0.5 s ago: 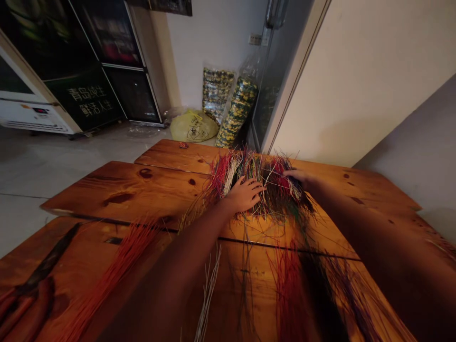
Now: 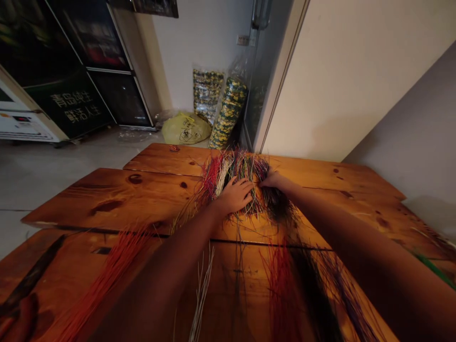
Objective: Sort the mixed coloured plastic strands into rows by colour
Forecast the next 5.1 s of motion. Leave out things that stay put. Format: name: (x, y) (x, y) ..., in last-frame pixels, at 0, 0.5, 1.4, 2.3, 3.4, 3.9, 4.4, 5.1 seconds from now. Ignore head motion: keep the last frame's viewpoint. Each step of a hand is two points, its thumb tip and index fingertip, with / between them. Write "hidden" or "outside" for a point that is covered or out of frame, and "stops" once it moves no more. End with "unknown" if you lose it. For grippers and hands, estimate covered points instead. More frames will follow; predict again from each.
bunch of mixed green, yellow and dark plastic strands: (275, 190) (273, 187) (270, 181) (269, 182) (277, 177) (276, 182) (306, 156) (432, 94)
left hand: (251, 195)/(256, 188) (251, 195)/(256, 188) (252, 194)/(257, 187) (252, 193)/(256, 187) (252, 193)/(257, 187) (258, 174)/(260, 170) (272, 189)/(273, 183) (300, 130)/(293, 141)

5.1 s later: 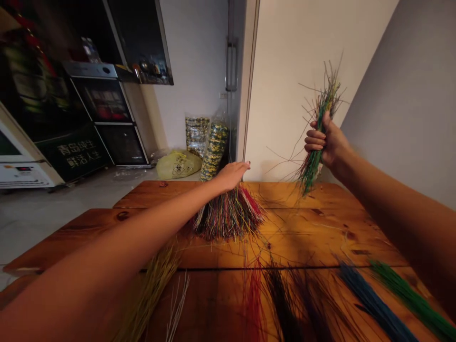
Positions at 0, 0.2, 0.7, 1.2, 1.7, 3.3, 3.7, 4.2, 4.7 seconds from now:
bunch of mixed green, yellow and dark plastic strands: (318, 139) (324, 125) (297, 122) (311, 146) (280, 163) outside hidden hidden hidden
left hand: (249, 165)/(251, 172) (267, 165)/(266, 158) (261, 185)/(262, 200) (219, 202)/(219, 200) unknown
right hand: (325, 113)/(318, 127) (342, 90)/(327, 111) (324, 72)/(299, 103) (324, 122)/(313, 130) (287, 133)/(282, 146) outside unknown

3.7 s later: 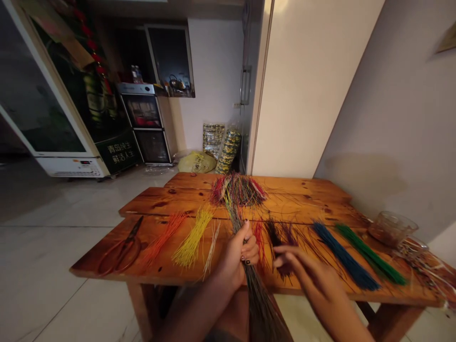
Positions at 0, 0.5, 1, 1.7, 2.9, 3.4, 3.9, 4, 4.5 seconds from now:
bunch of mixed green, yellow and dark plastic strands: (247, 258) (251, 265) (248, 265) (253, 271) (207, 321) (215, 284) (221, 261) (230, 265) (240, 266)
left hand: (252, 222)/(248, 240) (270, 243)/(255, 262) (264, 246)/(248, 273) (274, 256)/(256, 279) (225, 278)/(213, 315) unknown
right hand: (287, 263)/(272, 255) (259, 232)/(253, 219) (327, 205)/(321, 215) (317, 198)/(314, 209) (348, 242)/(332, 233) unknown

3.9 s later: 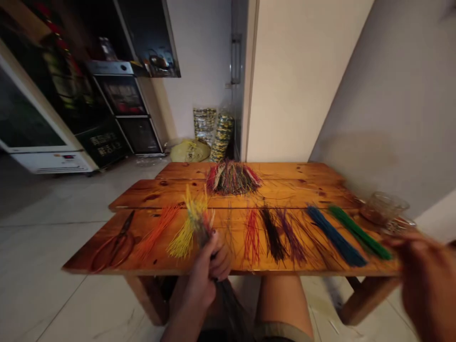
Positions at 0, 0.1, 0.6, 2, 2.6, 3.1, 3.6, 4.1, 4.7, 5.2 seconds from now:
bunch of mixed green, yellow and dark plastic strands: (212, 256) (222, 260) (233, 258) (238, 252) (239, 249) stops
left hand: (219, 234)/(214, 256) (228, 229)/(223, 251) (237, 228)/(236, 237) (248, 242)/(245, 259) (249, 243)/(246, 258) (249, 246)/(248, 260) (249, 247)/(253, 255) (252, 245)/(250, 240) (253, 247)/(254, 255) (253, 244)/(252, 254)
right hand: (361, 244)/(347, 242) (320, 269)/(302, 251) (237, 274)/(239, 288) (226, 222)/(231, 224) (237, 211)/(239, 213) (237, 223)/(235, 222) (233, 226)/(238, 226) (237, 226)/(241, 230) (245, 223)/(246, 225) (246, 222)/(244, 224)

